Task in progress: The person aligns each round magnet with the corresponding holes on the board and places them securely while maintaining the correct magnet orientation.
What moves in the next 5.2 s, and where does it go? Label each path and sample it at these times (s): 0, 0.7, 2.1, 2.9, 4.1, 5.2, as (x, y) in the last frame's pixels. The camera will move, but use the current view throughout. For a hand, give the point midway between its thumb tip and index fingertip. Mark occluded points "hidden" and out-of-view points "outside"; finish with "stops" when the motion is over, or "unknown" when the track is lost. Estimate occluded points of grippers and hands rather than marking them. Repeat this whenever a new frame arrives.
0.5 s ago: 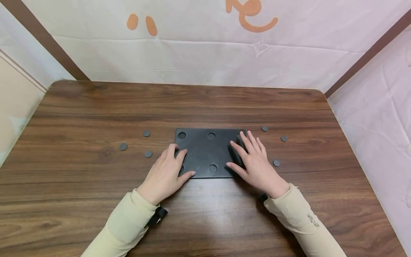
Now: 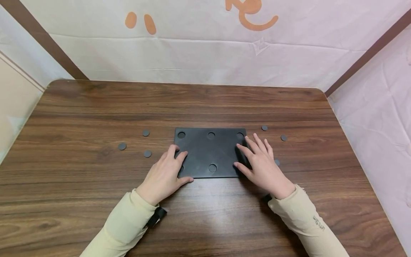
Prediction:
right hand: (228, 155) (236, 157) (257, 159) (265, 163) (266, 164) (259, 161)

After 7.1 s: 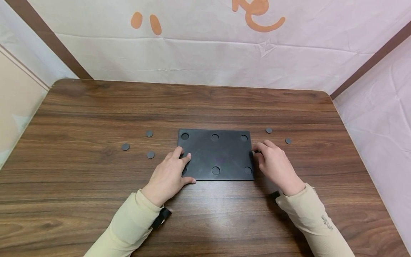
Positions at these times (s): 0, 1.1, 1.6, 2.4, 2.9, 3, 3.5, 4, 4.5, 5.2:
round dark gray magnet: hidden (241, 145) (234, 144) (227, 139) (222, 138) (221, 138) (217, 138) hidden hidden (214, 138)
right hand: (247, 152) (232, 145) (225, 144) (217, 139) (213, 137) (212, 136) (209, 136) stops

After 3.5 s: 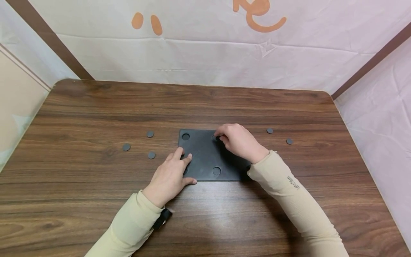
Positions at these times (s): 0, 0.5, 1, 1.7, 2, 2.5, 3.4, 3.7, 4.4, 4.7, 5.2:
right hand: (209, 137) (208, 135) (207, 135) (207, 135) (208, 135) (208, 136) (211, 135) (215, 134) (226, 134) (231, 135) (239, 135)

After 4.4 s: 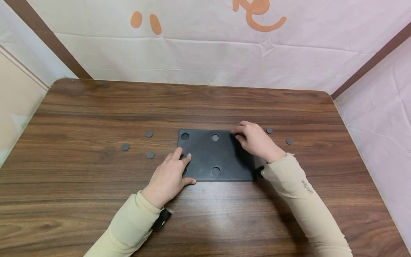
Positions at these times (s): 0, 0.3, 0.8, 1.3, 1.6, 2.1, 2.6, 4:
right hand: (226, 134) (231, 135) (238, 135) (245, 135) (247, 134) (250, 134) (254, 134) (259, 134)

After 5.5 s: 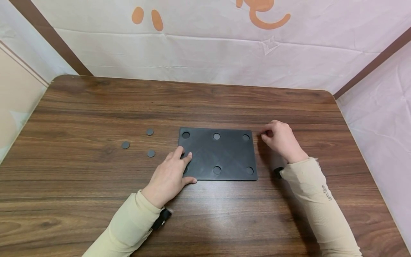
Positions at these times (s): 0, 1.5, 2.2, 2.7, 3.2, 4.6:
round dark gray magnet: (264, 133) (246, 136) stops
right hand: (253, 135) (237, 138) (236, 138) (236, 137) (236, 137) (241, 137)

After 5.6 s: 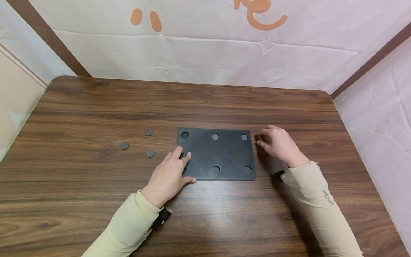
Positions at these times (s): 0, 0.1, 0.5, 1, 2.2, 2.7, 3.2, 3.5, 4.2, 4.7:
right hand: (249, 138) (250, 138) (254, 139) (259, 140) (272, 142) (275, 142) stops

